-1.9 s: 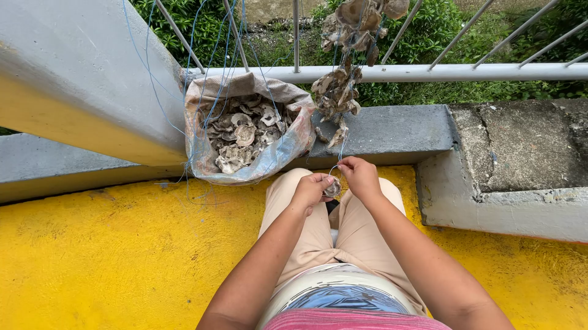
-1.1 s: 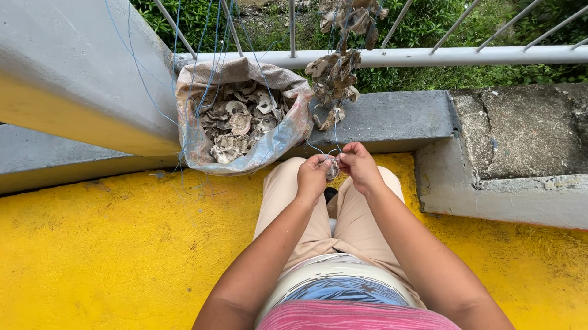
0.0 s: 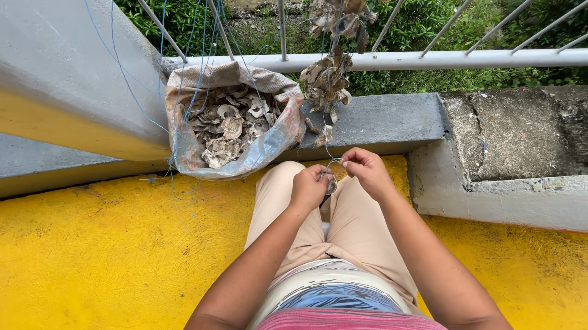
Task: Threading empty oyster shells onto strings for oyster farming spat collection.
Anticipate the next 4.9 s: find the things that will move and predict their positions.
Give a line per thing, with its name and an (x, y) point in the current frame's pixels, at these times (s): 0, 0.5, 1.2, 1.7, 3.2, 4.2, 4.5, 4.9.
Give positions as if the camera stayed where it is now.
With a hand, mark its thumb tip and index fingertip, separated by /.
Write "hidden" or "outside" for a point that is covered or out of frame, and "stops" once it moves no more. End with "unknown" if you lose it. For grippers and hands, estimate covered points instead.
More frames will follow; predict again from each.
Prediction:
small round oyster shell: (329, 184) (330, 181) (325, 174) (330, 180) (319, 185) (323, 190) (313, 187) (313, 194)
blue string with shells tied on: (329, 154) (328, 152) (317, 154) (321, 149) (320, 157) (329, 160) (333, 159) (324, 155)
left hand: (331, 176)/(331, 174) (323, 157)/(337, 166) (323, 157)/(334, 163) (327, 157)/(331, 165) (318, 173)/(324, 177) (326, 178)/(328, 181) (318, 176)/(321, 177) (324, 181)/(323, 178)
right hand: (345, 164)/(342, 162) (357, 157)/(354, 162) (359, 160)/(356, 163) (359, 170)/(358, 175) (348, 156)/(335, 157) (332, 159)/(315, 164) (329, 167)/(327, 172) (326, 177)/(324, 170)

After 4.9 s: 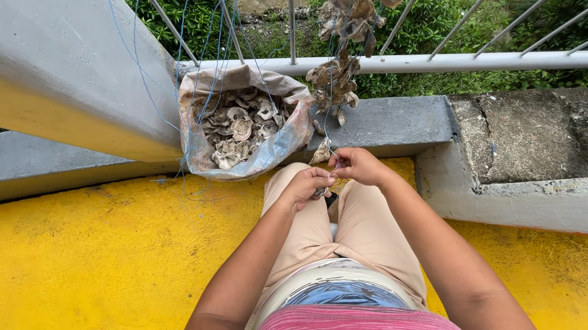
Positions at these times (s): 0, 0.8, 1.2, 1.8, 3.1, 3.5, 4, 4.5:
small round oyster shell: (321, 192) (327, 190) (330, 194) (332, 187) (324, 173) (320, 173) (325, 157) hidden
blue string with shells tied on: (332, 154) (335, 160) (336, 161) (331, 159) (315, 160) (316, 158) (320, 136) (313, 134)
bunch of strung oyster shells: (337, 72) (337, 72) (337, 72) (337, 72) (337, 72) (337, 72) (337, 72) (346, 53)
left hand: (332, 179)/(330, 177) (338, 175)/(340, 175) (341, 179)/(338, 180) (335, 168)/(334, 169) (312, 139)/(314, 142) (316, 143)/(316, 145) (318, 137)/(320, 139) (314, 157)/(312, 148)
right hand: (334, 175)/(331, 169) (335, 184)/(338, 152) (340, 184)/(342, 152) (336, 173)/(337, 176) (355, 183)/(355, 197) (360, 189)/(361, 203) (356, 158)/(361, 148) (315, 133)/(321, 126)

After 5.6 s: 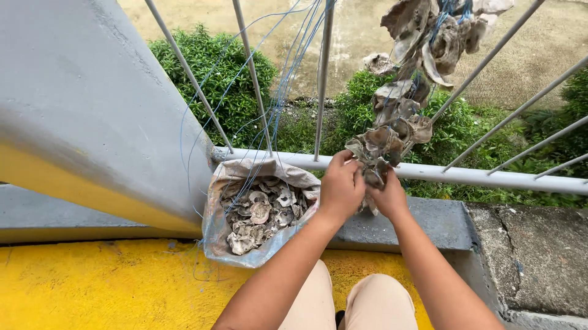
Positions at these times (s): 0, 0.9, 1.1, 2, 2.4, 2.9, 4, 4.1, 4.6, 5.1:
long blue string: hidden hidden outside outside outside (376, 60) (380, 271) (380, 282) (353, 266) (331, 281)
bunch of strung oyster shells: (390, 128) (377, 123) (377, 123) (377, 123) (381, 107) (360, 132) stops
bundle of loose blue strings: (289, 69) (289, 69) (289, 69) (289, 69) (289, 69) (289, 69) (272, 72) (249, 86) (237, 151) (237, 151)
left hand: (359, 172)/(361, 164) outside outside outside outside outside (299, 116)/(302, 90) (262, 131)/(269, 101) (310, 265)/(298, 272) (315, 280)/(303, 286)
right hand: (365, 187)/(385, 163) (385, 224)/(384, 210) (411, 154)/(404, 143) outside outside (377, 65)/(366, 80) (386, 263)/(387, 286) (391, 265)/(392, 287) (359, 258)/(356, 276) (347, 264)/(353, 232)

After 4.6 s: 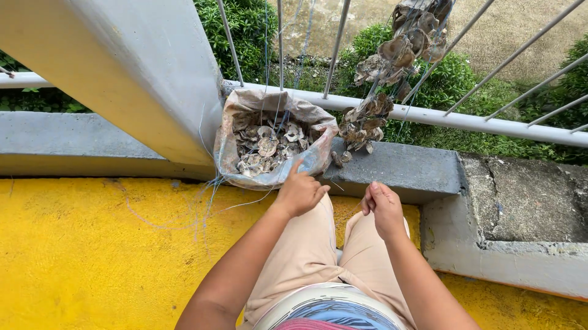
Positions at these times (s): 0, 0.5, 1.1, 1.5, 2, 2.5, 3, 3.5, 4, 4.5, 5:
large white oyster shell: hidden hidden hidden hidden hidden hidden (275, 140) (353, 158) (368, 161) (387, 165) (383, 173)
long blue string: (367, 192) (349, 199) (351, 187) (377, 172) (377, 159) (364, 164) (361, 164) (374, 155) (380, 155) (382, 157) (385, 159)
left hand: (329, 189)/(315, 197) (334, 200)/(321, 206) (349, 192)/(343, 194) (295, 147)/(299, 147) (277, 142)/(277, 146) (262, 168)/(257, 170) (270, 138)/(270, 140) (355, 158)/(363, 140) (372, 159)/(374, 146) (393, 161)/(396, 151) (389, 165)/(398, 160)
right hand: (374, 185)/(369, 201) (365, 183)/(375, 153) (353, 198)/(353, 177) (384, 178)/(384, 173) (384, 163)/(387, 161) (369, 167)/(371, 164) (367, 169)/(369, 166) (382, 159)/(382, 156) (384, 156)/(383, 153) (391, 160)/(392, 151) (394, 162)/(391, 156)

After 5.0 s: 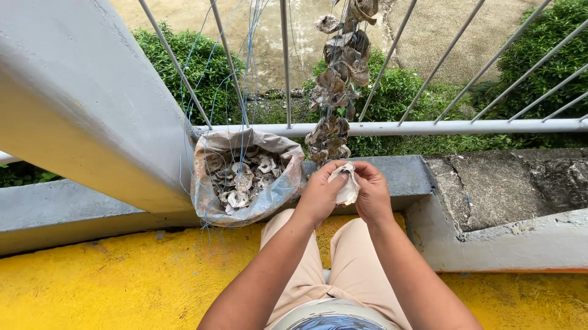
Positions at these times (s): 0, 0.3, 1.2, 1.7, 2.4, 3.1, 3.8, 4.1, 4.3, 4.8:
large white oyster shell: (345, 184) (342, 185) (336, 170) (345, 155) (362, 59) outside hidden hidden hidden outside
long blue string: (343, 171) (344, 172) (345, 187) (350, 174) (362, 115) (377, 52) outside outside outside outside
left hand: (346, 176)/(354, 169) (340, 173)/(347, 167) (329, 176)/(334, 160) (334, 159)/(345, 142) (350, 60)/(367, 37) outside outside outside outside outside
right hand: (353, 172)/(350, 167) (360, 174)/(356, 158) (349, 194)/(348, 182) (357, 199)/(349, 186) (383, 127)/(366, 106) (390, 64)/(384, 61) outside outside outside outside

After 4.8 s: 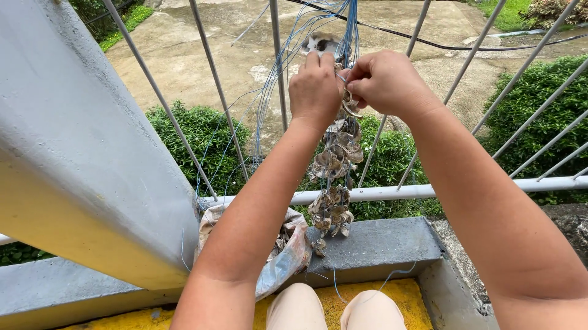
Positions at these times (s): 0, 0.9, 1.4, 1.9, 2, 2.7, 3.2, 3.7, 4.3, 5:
large white oyster shell: (344, 79) (352, 55) (349, 64) (348, 66) (352, 73) (362, 87) (363, 89) hidden hidden hidden
long blue string: (345, 81) (352, 31) (349, 36) (348, 35) (345, 38) (357, 64) (368, 77) (364, 73) (360, 112) (349, 144)
left hand: (346, 71)/(326, 65) (342, 34)/(357, 46) (342, 44)/(351, 57) (336, 42)/(343, 61) (339, 41)/(342, 48) (351, 51)/(355, 64) (353, 54)/(351, 54) (341, 32)/(340, 38) (340, 55)/(340, 60) (334, 56)/(336, 57)
right hand: (352, 82)/(351, 81) (355, 24)/(353, 26) (356, 30)/(350, 34) (355, 36)/(353, 24) (351, 39)/(351, 29) (363, 62)/(367, 71) (378, 78)/(370, 78) (381, 86)/(371, 73) (390, 84)/(379, 84) (365, 191)/(361, 189)

